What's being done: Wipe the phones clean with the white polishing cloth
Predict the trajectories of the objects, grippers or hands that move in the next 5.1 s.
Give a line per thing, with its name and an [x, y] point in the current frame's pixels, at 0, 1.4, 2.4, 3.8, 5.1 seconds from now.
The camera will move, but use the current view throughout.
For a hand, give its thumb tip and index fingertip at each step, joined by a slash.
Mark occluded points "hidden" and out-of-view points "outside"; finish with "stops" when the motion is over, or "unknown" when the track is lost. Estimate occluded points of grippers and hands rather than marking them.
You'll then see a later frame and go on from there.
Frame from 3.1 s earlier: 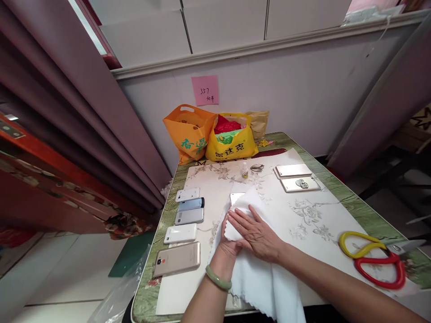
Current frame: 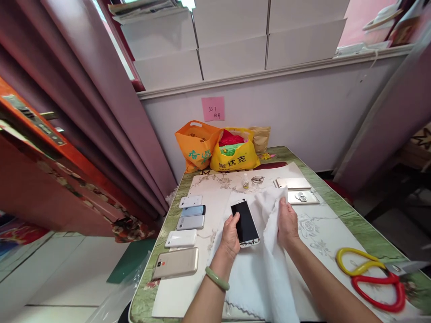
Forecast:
white and gold smartphone: [244, 223] hidden [242, 228] [243, 211] [239, 203]
white polishing cloth: [268, 256] [263, 274] [261, 261] [268, 258] [266, 258]
right hand: [283, 200]/[276, 199] [249, 221]/[253, 228] [247, 209]/[249, 216] [250, 211]/[256, 219] [255, 208]/[254, 216]

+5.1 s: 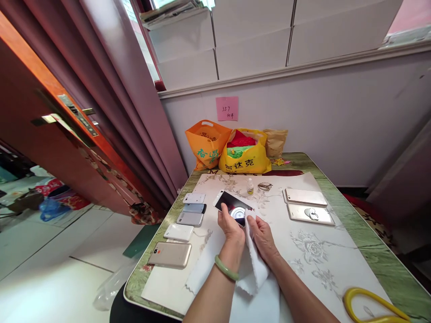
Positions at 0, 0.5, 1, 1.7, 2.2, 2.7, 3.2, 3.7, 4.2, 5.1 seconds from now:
white and gold smartphone: [235, 209] [234, 234] [244, 236] [216, 210] [223, 217] [230, 224] [230, 224] [230, 229] [230, 225] [234, 230]
white polishing cloth: [253, 274] [253, 279] [253, 281] [252, 262] [244, 255] [240, 258] [237, 268] [240, 268] [245, 287] [249, 288]
left hand: [226, 204]/[229, 207] [227, 215]/[228, 229] [252, 221]/[249, 228] [206, 205]/[212, 199] unknown
right hand: [250, 217]/[249, 225] [251, 216]/[248, 221] [259, 213]/[254, 217] [266, 212]/[257, 217] [220, 249]/[218, 225] [218, 254]/[219, 225] [226, 257]/[221, 234] [227, 231]/[223, 215] [224, 238]/[223, 218] [235, 230]/[235, 215]

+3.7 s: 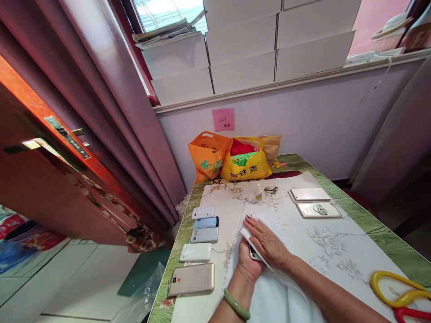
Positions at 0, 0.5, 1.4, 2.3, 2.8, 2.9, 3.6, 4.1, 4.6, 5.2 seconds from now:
white and gold smartphone: [253, 238] [252, 234] [257, 238] [256, 240] [259, 233] [258, 233] [256, 235] [255, 233] [267, 247] [264, 240]
white polishing cloth: [275, 276] [285, 295] [288, 295] [290, 292] [291, 284] [290, 284] [286, 282] [272, 277] [280, 275] [282, 281]
left hand: [251, 231]/[257, 227] [250, 231]/[258, 224] [252, 230]/[259, 225] [249, 230]/[254, 225] [252, 224]/[261, 221] [252, 224]/[260, 222] [252, 224]/[261, 224] [252, 228]/[259, 228] [263, 233]/[267, 228] [263, 222]/[261, 218]
right hand: [251, 240]/[243, 224] [250, 247]/[244, 227] [259, 238]/[255, 222] [262, 236]/[254, 225] [271, 216]/[267, 210] [264, 222]/[260, 216] [263, 216]/[259, 217] [259, 241]/[253, 240] [275, 219]/[273, 220] [275, 214]/[271, 217]

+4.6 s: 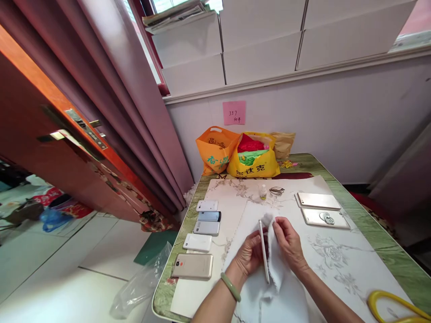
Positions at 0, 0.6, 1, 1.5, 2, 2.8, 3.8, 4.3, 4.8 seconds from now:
white and gold smartphone: [264, 250] [262, 244] [260, 242] [264, 241] [261, 219] [266, 236] [271, 246] [265, 218] [267, 221]
white polishing cloth: [273, 278] [274, 284] [280, 291] [280, 291] [279, 282] [274, 293] [284, 296] [283, 293] [284, 292]
left hand: [261, 237]/[266, 232] [262, 227]/[261, 221] [259, 224]/[256, 221] [266, 222]/[264, 224] [250, 205]/[252, 208] [249, 219]/[257, 234] [275, 230]/[270, 229] [261, 209]/[257, 213] [266, 212]/[261, 213]
right hand: [275, 225]/[273, 224] [276, 220]/[272, 221] [279, 223]/[274, 226] [272, 223]/[269, 228] [277, 230]/[271, 238] [285, 234]/[275, 234] [290, 230]/[277, 227] [275, 234]/[274, 242] [276, 234]/[273, 241]

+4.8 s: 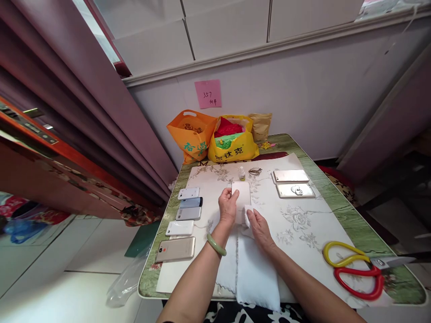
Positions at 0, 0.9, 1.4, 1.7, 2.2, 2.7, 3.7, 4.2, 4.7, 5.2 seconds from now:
white and gold smartphone: [241, 201] [246, 216] [233, 197] [232, 204] [232, 211] [227, 212] [234, 213] [231, 215] [239, 234] [243, 229]
white polishing cloth: [255, 258] [250, 261] [252, 261] [253, 261] [253, 253] [247, 254] [250, 260] [251, 258] [249, 253] [250, 252]
left hand: [240, 192]/[236, 195] [245, 203]/[242, 205] [223, 191]/[222, 193] [223, 200]/[219, 200] [227, 214]/[220, 208] [216, 213]/[221, 208] [221, 217]/[221, 212] [221, 218]/[220, 210] [242, 223]/[239, 227] [251, 212]/[249, 219]
right hand: [248, 211]/[247, 218] [251, 212]/[247, 212] [248, 214]/[245, 218] [261, 206]/[252, 205] [274, 198]/[264, 192] [237, 211]/[248, 199] [260, 212]/[250, 205] [245, 207]/[250, 213] [249, 214]/[248, 211] [254, 207]/[252, 209]

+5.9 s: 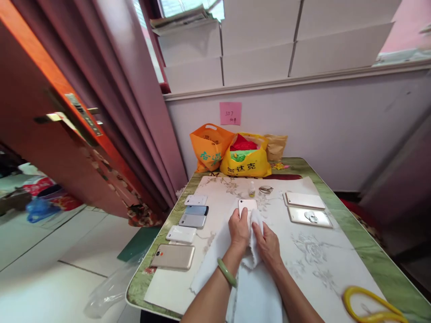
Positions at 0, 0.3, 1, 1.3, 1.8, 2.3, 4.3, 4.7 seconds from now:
white and gold smartphone: [248, 217] [257, 243] [243, 215] [254, 239] [253, 241] [251, 243] [234, 231] [237, 231]
white polishing cloth: [253, 274] [259, 288] [256, 285] [259, 285] [260, 288] [259, 288] [247, 280] [252, 285]
left hand: [246, 210]/[245, 218] [258, 228]/[255, 237] [241, 206]/[241, 215] [254, 222]/[253, 229] unknown
right hand: [256, 224]/[255, 230] [269, 219]/[262, 226] [252, 228]/[251, 234] [268, 220]/[262, 223] [276, 220]/[264, 222] [266, 221]/[262, 222] [236, 238]/[227, 225] [246, 250]/[238, 237]

